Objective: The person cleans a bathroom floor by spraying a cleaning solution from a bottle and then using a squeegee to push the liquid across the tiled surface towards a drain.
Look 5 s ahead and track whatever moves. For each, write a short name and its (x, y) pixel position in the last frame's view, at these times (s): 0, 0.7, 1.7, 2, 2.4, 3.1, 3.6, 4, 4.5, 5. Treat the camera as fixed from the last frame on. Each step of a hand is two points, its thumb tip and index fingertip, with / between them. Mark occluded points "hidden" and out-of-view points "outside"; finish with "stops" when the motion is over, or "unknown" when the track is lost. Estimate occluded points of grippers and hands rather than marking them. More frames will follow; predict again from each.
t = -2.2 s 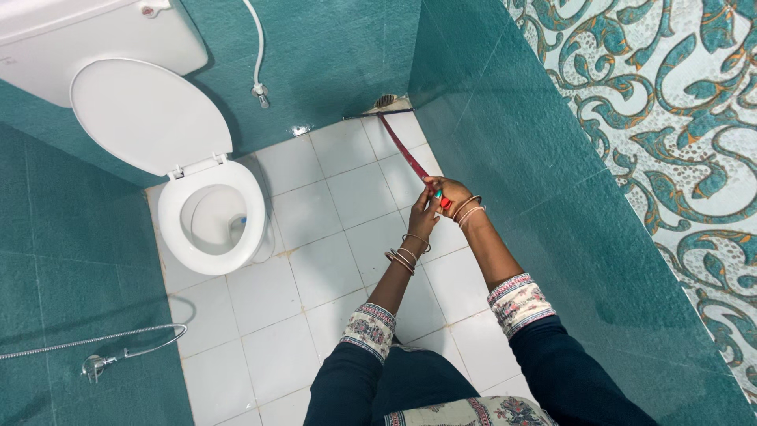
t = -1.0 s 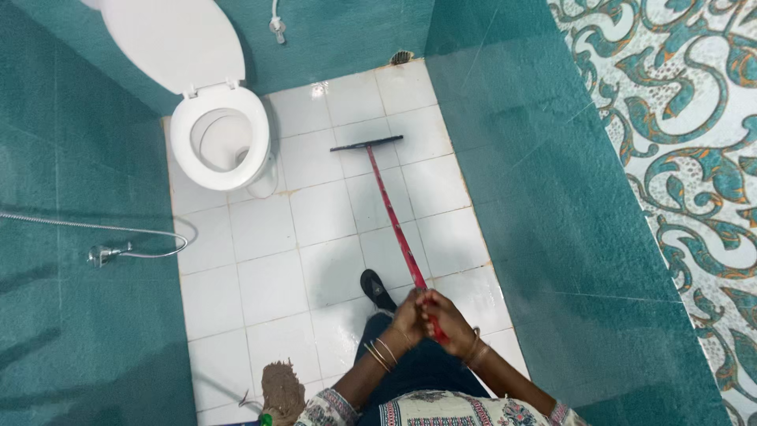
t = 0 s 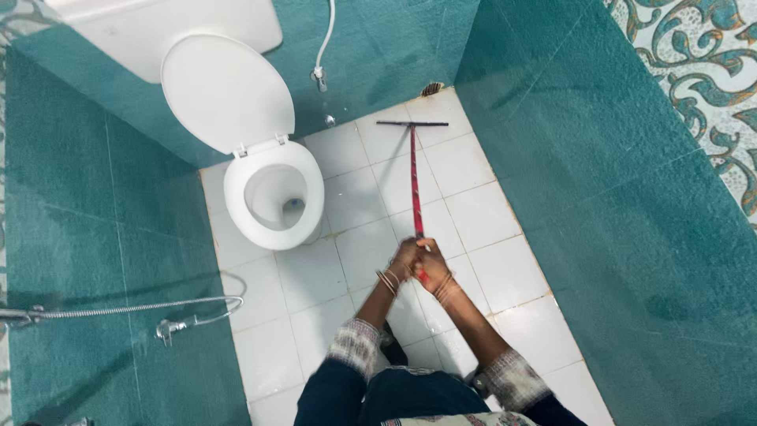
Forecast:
red-handled floor squeegee: (415, 187) (390, 180) (475, 239) (489, 248) (542, 272) (536, 229) (512, 186) (493, 141) (493, 105) (492, 84)
left hand: (420, 234)/(425, 243) (384, 230)/(388, 241) (526, 314)/(532, 321) (523, 297)/(531, 307) (592, 339)/(590, 335) (571, 274)/(579, 288) (552, 227)/(555, 235) (533, 187)/(538, 192) (532, 135)/(536, 134) (518, 131)/(523, 131)
right hand: (416, 250)/(420, 241) (381, 250)/(385, 246) (547, 355)/(546, 354) (544, 345)/(538, 327) (636, 391)/(617, 363) (571, 276)/(565, 272) (542, 224)/(535, 222) (531, 190)/(521, 179) (535, 119)/(534, 124) (532, 82)/(529, 89)

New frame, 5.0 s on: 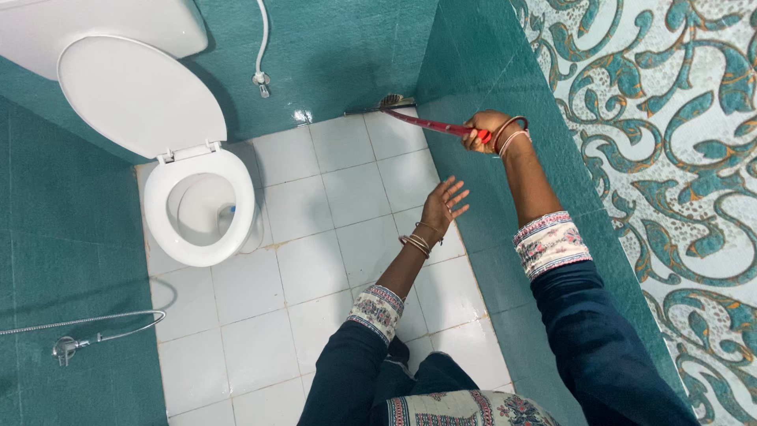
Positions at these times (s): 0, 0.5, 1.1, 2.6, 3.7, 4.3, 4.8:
red-handled floor squeegee: (426, 123) (420, 180) (432, 213) (417, 178) (419, 145) (423, 122) (426, 208)
left hand: (444, 181)/(453, 177) (445, 225)/(452, 228) (468, 271)/(472, 273) (455, 222)/(460, 227) (462, 186)/(465, 189) (459, 134)/(466, 139) (466, 276)/(468, 274)
right hand: (466, 126)/(462, 133) (449, 231)/(445, 231) (476, 270)/(464, 260) (457, 231)/(450, 231) (461, 186)/(453, 185) (463, 138)/(456, 140) (472, 285)/(463, 270)

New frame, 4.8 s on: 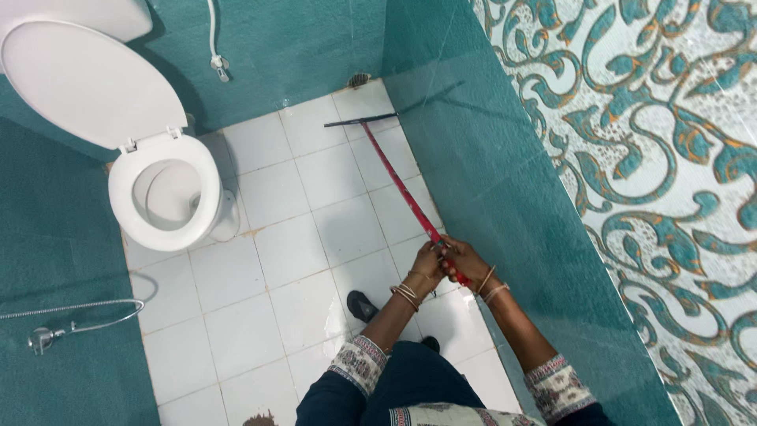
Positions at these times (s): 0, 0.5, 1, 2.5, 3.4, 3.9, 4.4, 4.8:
red-handled floor squeegee: (396, 181) (394, 182) (375, 132) (379, 149) (373, 109) (382, 180) (370, 331) outside
left hand: (440, 247)/(443, 244) (429, 240)/(434, 240) (411, 180)/(416, 183) (413, 203)/(416, 208) (415, 146)/(420, 150) (425, 230)/(404, 222) (429, 275)/(418, 268) (315, 368)/(300, 371)
right hand: (444, 250)/(435, 239) (435, 245)/(427, 236) (416, 187)/(410, 180) (414, 211)/(409, 208) (406, 129)/(405, 131) (427, 215)/(415, 200) (503, 371)/(483, 366) outside

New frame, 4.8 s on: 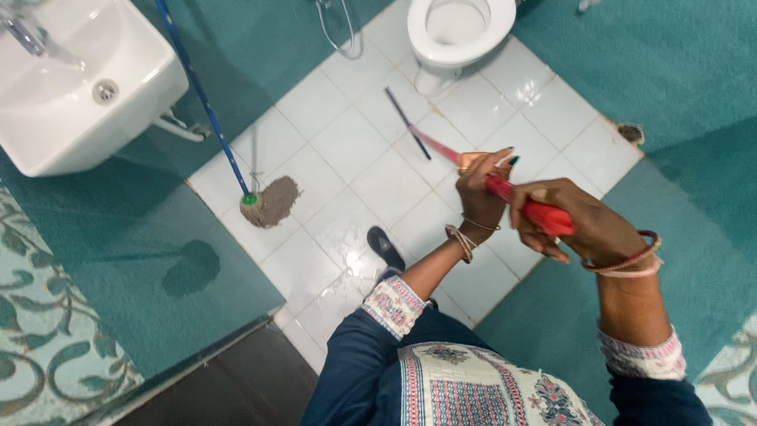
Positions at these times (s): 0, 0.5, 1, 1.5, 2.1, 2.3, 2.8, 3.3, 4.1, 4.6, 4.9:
red-handled floor squeegee: (453, 156) (388, 2) (393, 28) (383, 108) (488, 145) (476, 149) (400, 201) (523, 142) (574, 126) (687, 164) (706, 167)
left hand: (515, 163)/(511, 151) (404, 23)/(393, 5) (402, 52)/(398, 60) (413, 118)/(406, 124) (523, 149)/(512, 153) (502, 151)/(498, 150) (426, 191)/(418, 193) (579, 125)/(567, 129) (568, 137)/(563, 139) (670, 214)/(662, 208) (658, 210)/(662, 203)
right hand: (532, 189)/(520, 227) outside outside (475, 82)/(481, 100) (659, 94)/(653, 119) (668, 94)/(643, 115) (495, 166)/(509, 161) (745, 37)/(751, 55) outside/(756, 87) outside (724, 184)/(723, 201)

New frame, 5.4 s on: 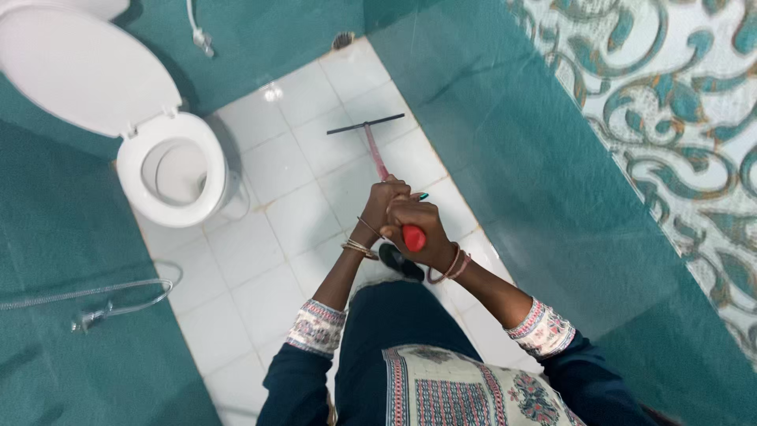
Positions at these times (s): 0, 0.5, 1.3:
red-handled floor squeegee: (382, 170) (378, 298) (349, 170)
left hand: (416, 201)/(397, 205) (408, 326)/(397, 323) (369, 218)/(358, 189)
right hand: (379, 229)/(402, 232) outside/(396, 396) (338, 232)/(356, 228)

